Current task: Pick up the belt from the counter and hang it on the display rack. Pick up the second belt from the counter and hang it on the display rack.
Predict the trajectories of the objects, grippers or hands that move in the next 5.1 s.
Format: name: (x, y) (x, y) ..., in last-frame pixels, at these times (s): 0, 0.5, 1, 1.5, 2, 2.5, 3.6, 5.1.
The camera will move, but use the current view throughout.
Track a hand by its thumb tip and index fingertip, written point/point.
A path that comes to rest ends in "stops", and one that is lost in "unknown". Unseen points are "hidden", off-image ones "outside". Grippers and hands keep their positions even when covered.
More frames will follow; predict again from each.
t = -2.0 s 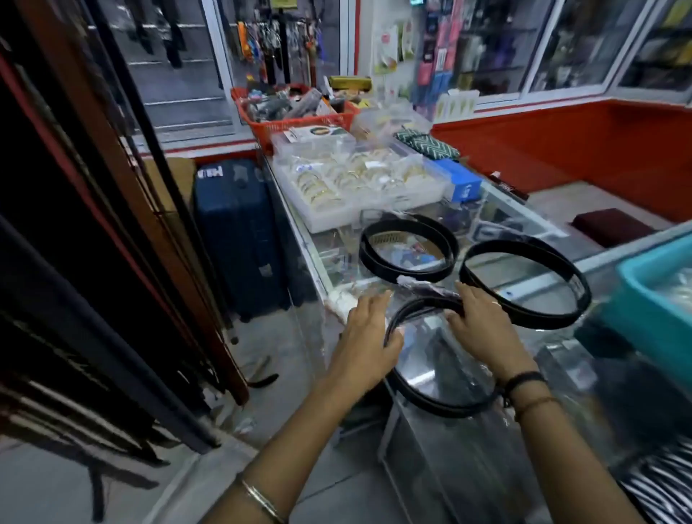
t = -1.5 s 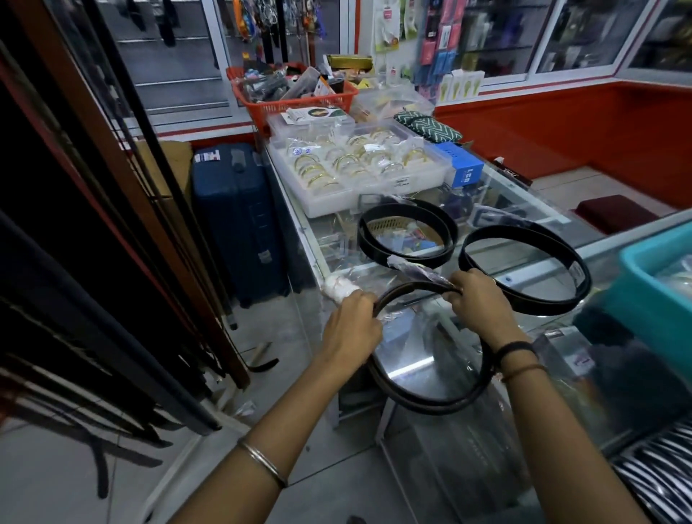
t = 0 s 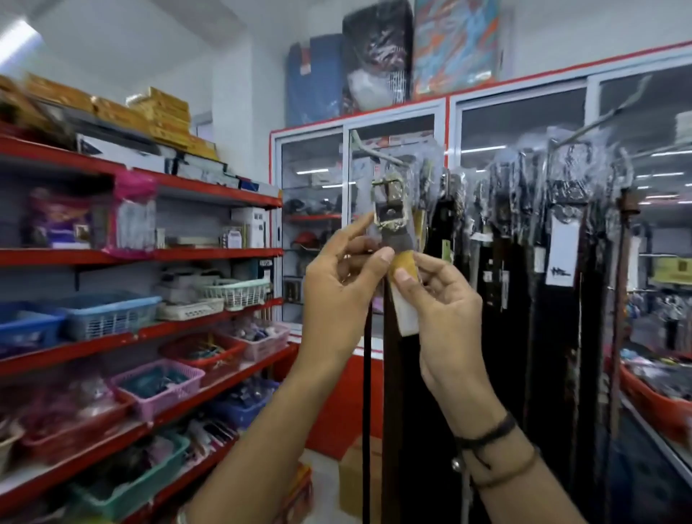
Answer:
dark brown belt with yellow-white tag: (403, 354) (365, 298) (358, 306) (463, 291) stops
left hand: (386, 250)/(377, 209) (348, 173)/(347, 145) (361, 197)/(363, 170) (425, 271)/(433, 253) outside outside outside (654, 126)/(665, 70)
right hand: (395, 270)/(401, 258) (353, 185)/(368, 153) (365, 212)/(380, 184) (479, 282)/(480, 246) outside outside outside (681, 172)/outside

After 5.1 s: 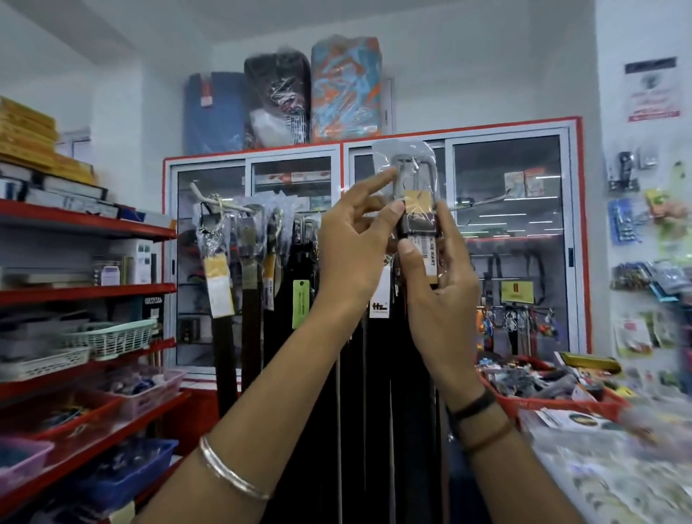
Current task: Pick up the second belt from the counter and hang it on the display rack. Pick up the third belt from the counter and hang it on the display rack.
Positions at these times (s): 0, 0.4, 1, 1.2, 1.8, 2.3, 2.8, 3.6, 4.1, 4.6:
black belt with yellow buckle label: (416, 357) (417, 352) (409, 456) (409, 456) (409, 456) (409, 456) (409, 456) (409, 456) (409, 456) hidden
black belt with white logo tag: outside outside outside outside outside outside outside outside (528, 448) (440, 345)
left hand: (397, 203)/(397, 165) (387, 204)/(386, 174) (375, 257)/(376, 231) (428, 322)/(434, 302) outside outside outside outside (470, 322)/(465, 299) (414, 211)/(407, 179)
right hand: (406, 239)/(443, 194) (396, 233)/(422, 198) (406, 283)/(418, 249) (480, 335)/(484, 300) outside outside outside (657, 515)/(668, 512) (470, 365)/(499, 315) (418, 242)/(443, 201)

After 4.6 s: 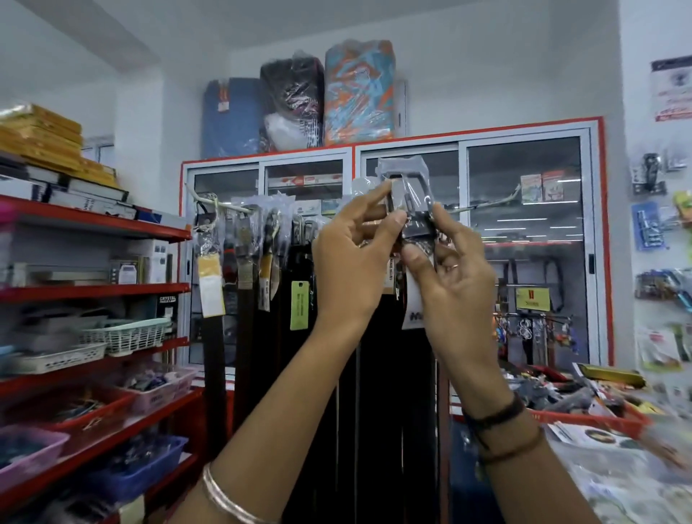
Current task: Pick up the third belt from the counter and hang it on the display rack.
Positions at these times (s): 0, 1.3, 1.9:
black belt with white logo tag: (417, 351) (373, 356) (368, 380)
left hand: (402, 211)/(395, 177) (370, 243)/(374, 214) (226, 289)/(231, 259)
right hand: (405, 243)/(432, 200) (390, 265)/(396, 230) (278, 359)/(277, 325)

